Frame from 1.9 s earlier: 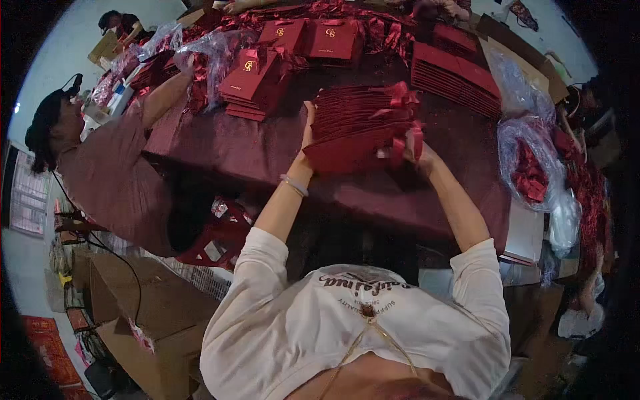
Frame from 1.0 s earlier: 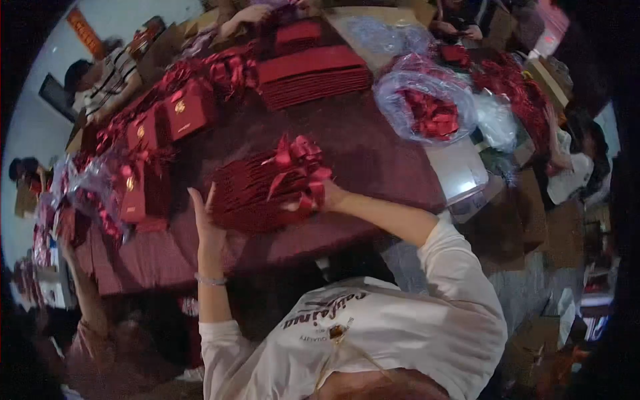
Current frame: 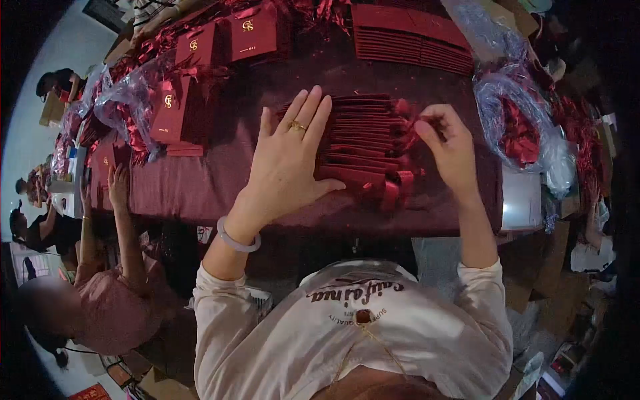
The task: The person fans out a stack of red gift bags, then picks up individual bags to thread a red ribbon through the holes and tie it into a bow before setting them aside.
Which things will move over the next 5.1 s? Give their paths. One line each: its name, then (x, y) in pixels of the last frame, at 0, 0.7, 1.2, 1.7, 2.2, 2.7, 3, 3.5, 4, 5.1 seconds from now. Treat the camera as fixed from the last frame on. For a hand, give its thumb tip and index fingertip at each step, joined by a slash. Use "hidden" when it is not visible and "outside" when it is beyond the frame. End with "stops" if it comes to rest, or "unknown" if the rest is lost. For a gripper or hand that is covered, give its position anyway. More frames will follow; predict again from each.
stack of red gift bags with ribbons: (355, 145) (356, 150) (339, 144) (347, 152) (342, 155) (343, 156) (343, 157) (341, 155) (340, 155) (311, 99)
left hand: (334, 183)/(328, 96) (338, 185)/(332, 97) (212, 124)/(245, 77) (261, 126)/(294, 102) (260, 199)/(253, 171) (315, 191)/(284, 181) (319, 199)/(290, 187) (336, 198)/(282, 156) (332, 191)/(286, 155) (293, 97)/(302, 94)
right hand: (418, 125)/(420, 116) (416, 180)/(409, 161) (364, 196)/(387, 87) (360, 195)/(408, 95) (362, 199)/(407, 101) (361, 198)/(405, 103) (361, 199)/(404, 105) (361, 196)/(402, 104) (363, 195)/(403, 102) (390, 51)/(407, 20)

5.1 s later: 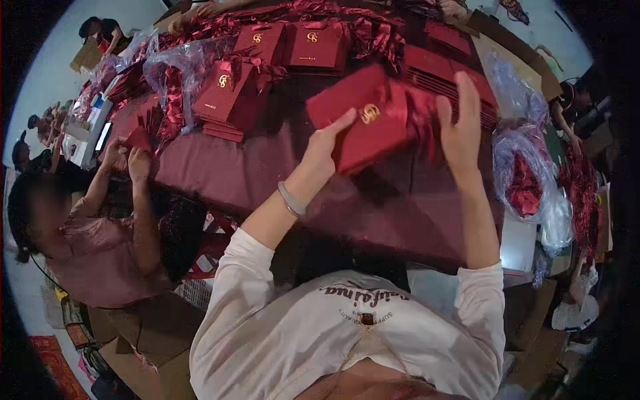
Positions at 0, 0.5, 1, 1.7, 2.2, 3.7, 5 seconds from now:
stack of red gift bags with ribbons: (365, 118) (360, 144) (390, 25) (383, 52) (378, 53) (369, 55) (369, 55)
stack of red gift bags with ribbons: (234, 96) (234, 96) (234, 96) (234, 96) (234, 96) (228, 103) (352, 204)
left hand: (349, 111)/(354, 111) (353, 149)/(342, 139) (338, 115)/(332, 107) (335, 115)/(330, 110) (337, 117)/(333, 113) (214, 105)/(214, 105) (317, 202)/(319, 166)
right hand: (441, 96)/(458, 74) (394, 144)/(381, 138) (402, 9)/(399, 13) (384, 39)/(383, 45) (373, 21)/(378, 24) (248, 88)/(249, 83) (381, 222)/(367, 203)

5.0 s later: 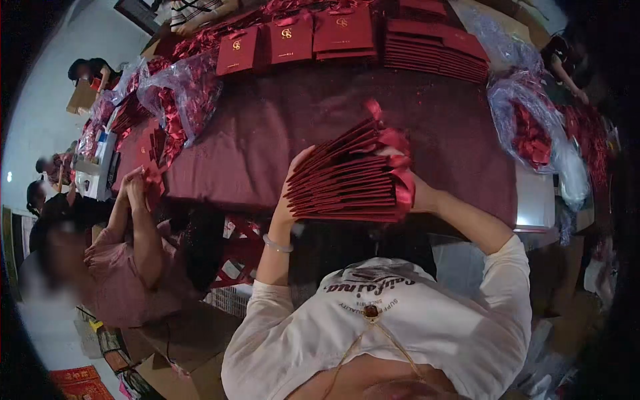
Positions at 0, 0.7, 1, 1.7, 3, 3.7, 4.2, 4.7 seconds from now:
left hand: (314, 182)/(312, 149) (312, 177)/(318, 157) (323, 180)/(323, 150) (323, 178)/(324, 149) (326, 180)/(321, 143) (327, 182)/(321, 144) (329, 186)/(321, 143) unknown
right hand: (381, 191)/(364, 176) (426, 202)/(423, 170) (426, 143)/(407, 135) (428, 138)/(425, 130) (400, 177)/(384, 168) (412, 175)/(397, 167) (395, 185)/(381, 173) (393, 184)/(431, 169)

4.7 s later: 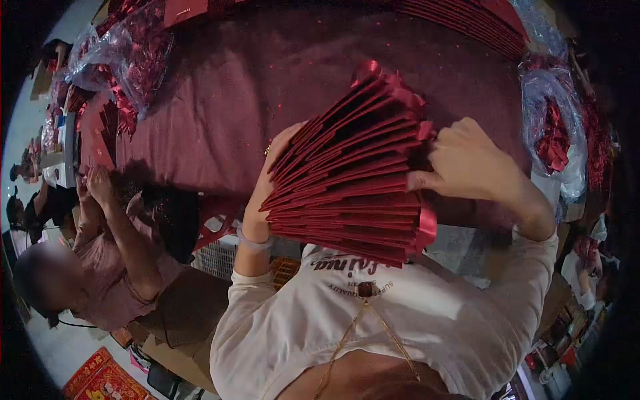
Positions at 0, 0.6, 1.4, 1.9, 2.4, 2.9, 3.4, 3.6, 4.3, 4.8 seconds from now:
stack of red gift bags with ribbons: (350, 175) (350, 171) (353, 174) (356, 170) (348, 150) (348, 177) (354, 130) (355, 136) (196, 68) (169, 58)
right hand: (403, 192)/(449, 168) (439, 177)/(414, 113) (446, 130)/(396, 107) (427, 124)/(422, 74) (378, 213)/(395, 103) (378, 223)/(418, 118) (381, 176)/(380, 120) (386, 161)/(376, 111) (273, 38)/(271, 25) (184, 42)/(183, 35)

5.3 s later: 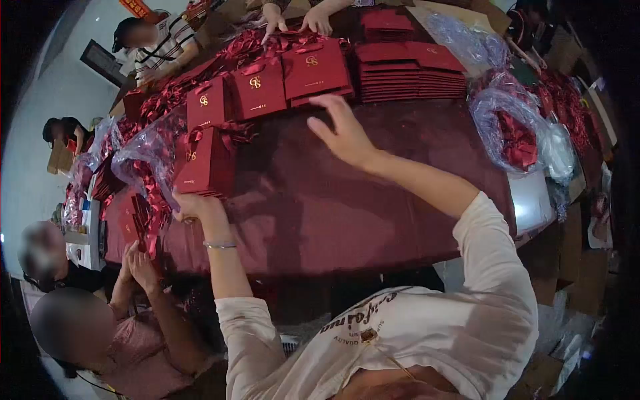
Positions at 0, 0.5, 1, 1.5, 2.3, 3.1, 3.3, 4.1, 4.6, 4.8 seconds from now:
stack of red gift bags with ribbons: (205, 162) (204, 164) (204, 164) (204, 164) (202, 163) (272, 99) (386, 24) (376, 64) (376, 74) (374, 69)
stack of plain red gift bags: (385, 72) (388, 71) (390, 73) (418, 201) (422, 186) stops
left hand: (182, 180)/(183, 176) (369, 69)/(375, 69) (390, 86)/(379, 88) (410, 221)/(396, 211) (183, 167)/(193, 167) (246, 135)/(254, 117) (300, 60)/(300, 54) (336, 49)/(330, 49) (349, 58)/(328, 47) (347, 50)/(328, 33)
right hand: (312, 117)/(314, 96) (387, 61)/(386, 59) (394, 74)/(391, 70) (432, 199)/(422, 181) (191, 154)/(217, 143) (302, 69)/(290, 68) (406, 15)/(394, 17) (378, 53)/(378, 58) (367, 59)/(360, 45) (369, 54)/(357, 34)

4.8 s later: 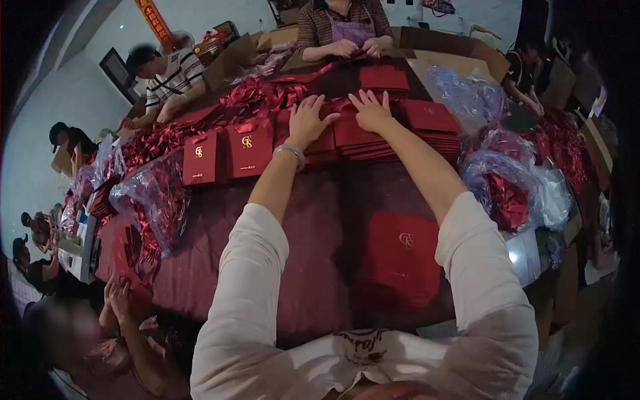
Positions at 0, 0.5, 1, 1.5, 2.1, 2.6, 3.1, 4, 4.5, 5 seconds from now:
stack of plain red gift bags: (398, 258) (398, 258) (385, 253) (376, 223) (367, 200) (372, 184) (371, 192) stops
single red gift bag: hidden hidden hidden hidden hidden (374, 170) (391, 287) (386, 290) stops
red satin ribbon: hidden hidden hidden hidden hidden hidden hidden (497, 182) (517, 249) hidden
left hand: (337, 113)/(321, 93) (325, 188)/(317, 193) (376, 251)/(374, 245) (357, 263)/(335, 227) (361, 201)/(346, 193) (368, 193)/(347, 176) (365, 306)/(355, 289) unknown
right hand: (361, 116)/(351, 94) (440, 180)/(439, 165) (404, 255)/(409, 236) (392, 248)/(397, 206) (376, 202)/(384, 181) (381, 188)/(409, 157) (446, 269)/(453, 249) (516, 193)/(518, 184) (589, 223)/(583, 209) (573, 203)/(578, 184)

